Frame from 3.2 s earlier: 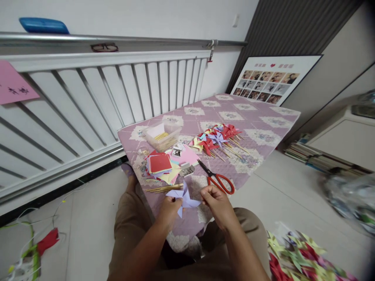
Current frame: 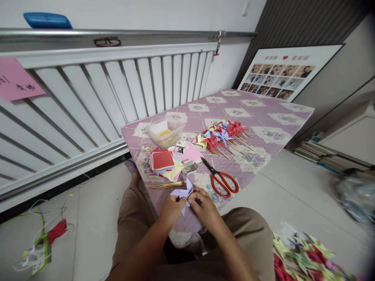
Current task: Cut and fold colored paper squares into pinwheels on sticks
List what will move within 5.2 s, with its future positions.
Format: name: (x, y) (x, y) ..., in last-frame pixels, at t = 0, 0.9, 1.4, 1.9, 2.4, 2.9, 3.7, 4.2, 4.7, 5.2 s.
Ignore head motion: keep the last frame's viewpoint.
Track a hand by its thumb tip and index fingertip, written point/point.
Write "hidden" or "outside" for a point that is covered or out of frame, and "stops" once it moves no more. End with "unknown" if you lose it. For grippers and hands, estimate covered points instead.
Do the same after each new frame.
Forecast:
lavender paper pinwheel: (185, 196) (186, 197) (188, 198) (189, 199) (190, 200) (190, 200) (190, 199) (189, 199) (190, 199) (176, 202)
left hand: (187, 198)/(189, 197) (186, 199)/(189, 200) (186, 201)/(189, 198) (186, 201)/(190, 200) (188, 202)/(193, 200) (189, 202)/(193, 201) (189, 200)/(192, 202) (189, 200)/(193, 198) (190, 200)/(192, 198) (176, 201)/(175, 195)
right hand: (190, 199)/(189, 203) (189, 199)/(192, 188) (188, 200)/(190, 204) (189, 201)/(192, 205) (190, 200)/(194, 205) (191, 200)/(192, 205) (190, 198)/(189, 201) (190, 199)/(189, 201) (198, 188)/(198, 198) (192, 187)/(190, 188)

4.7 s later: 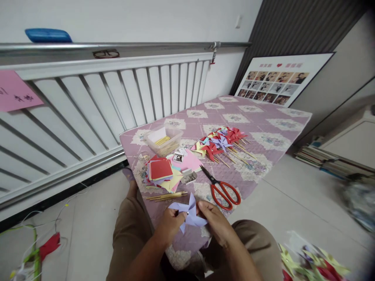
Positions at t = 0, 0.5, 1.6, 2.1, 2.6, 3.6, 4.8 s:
lavender paper pinwheel: (188, 213) (173, 217) (177, 221) (178, 221) (178, 222) (165, 207) (167, 206)
wooden stick: hidden hidden (167, 199) (167, 199) (168, 198) (183, 203) (185, 203)
small metal pin: (188, 213) hidden (176, 220) (177, 221) (176, 221) hidden hidden
left hand: (188, 214)/(191, 211) (173, 216)/(172, 209) (177, 222)/(178, 215) (178, 222)/(179, 217) (180, 222)/(179, 217) (167, 205)/(166, 197) (169, 207)/(167, 199)
right hand: (197, 201)/(196, 212) (190, 199)/(188, 199) (184, 199)/(182, 198) (186, 199)/(184, 202) (186, 199)/(185, 203) (192, 204)/(192, 205) (193, 200)/(191, 200)

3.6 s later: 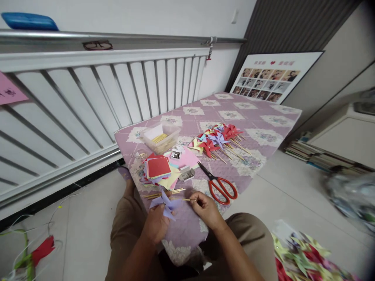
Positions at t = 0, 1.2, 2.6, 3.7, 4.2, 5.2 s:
lavender paper pinwheel: (165, 205) (167, 204) (171, 209) (170, 216) (168, 226) (166, 231)
wooden stick: (183, 200) (185, 200) (185, 219) (185, 239) (185, 249) (186, 260)
left hand: (166, 203)/(165, 195) (169, 205)/(166, 197) (173, 206)/(173, 204) (170, 213)/(172, 212) (167, 224)/(166, 224) (169, 230)/(166, 227)
right hand: (191, 200)/(191, 202) (193, 197)/(191, 197) (179, 203)/(180, 206) (174, 214)/(178, 225) (173, 223)/(177, 235) (173, 232)/(177, 243)

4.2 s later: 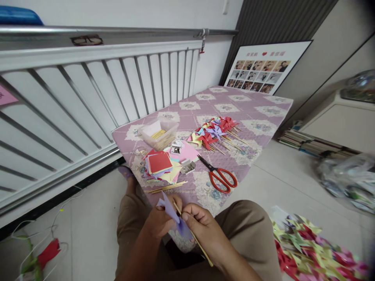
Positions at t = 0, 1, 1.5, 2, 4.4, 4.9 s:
lavender paper pinwheel: (175, 215) (174, 220) (173, 222) (175, 224) (222, 136) (219, 136)
wooden stick: (193, 235) (195, 244) (194, 243) (197, 231) (230, 148) (228, 148)
left hand: (174, 214)/(172, 214) (177, 219)/(173, 216) (175, 218)/(172, 219) (179, 218)/(174, 222) unknown
right hand: (180, 212)/(185, 223) (182, 220)/(185, 230) (181, 224)/(187, 234) (183, 225)/(191, 236) (236, 150)/(231, 152) (235, 150)/(230, 152)

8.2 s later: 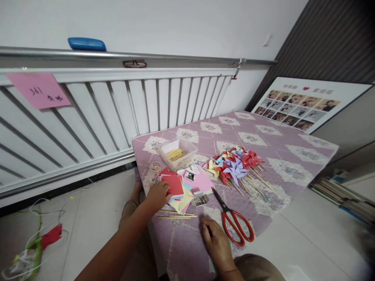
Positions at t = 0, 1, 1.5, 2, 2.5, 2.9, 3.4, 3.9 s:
left hand: (169, 195)/(170, 190) (170, 189)/(171, 191) (172, 191)/(171, 191) (172, 191)/(171, 191) (177, 192)/(176, 188) (181, 194)/(178, 186) (179, 191)/(179, 186) (177, 189)/(177, 183)

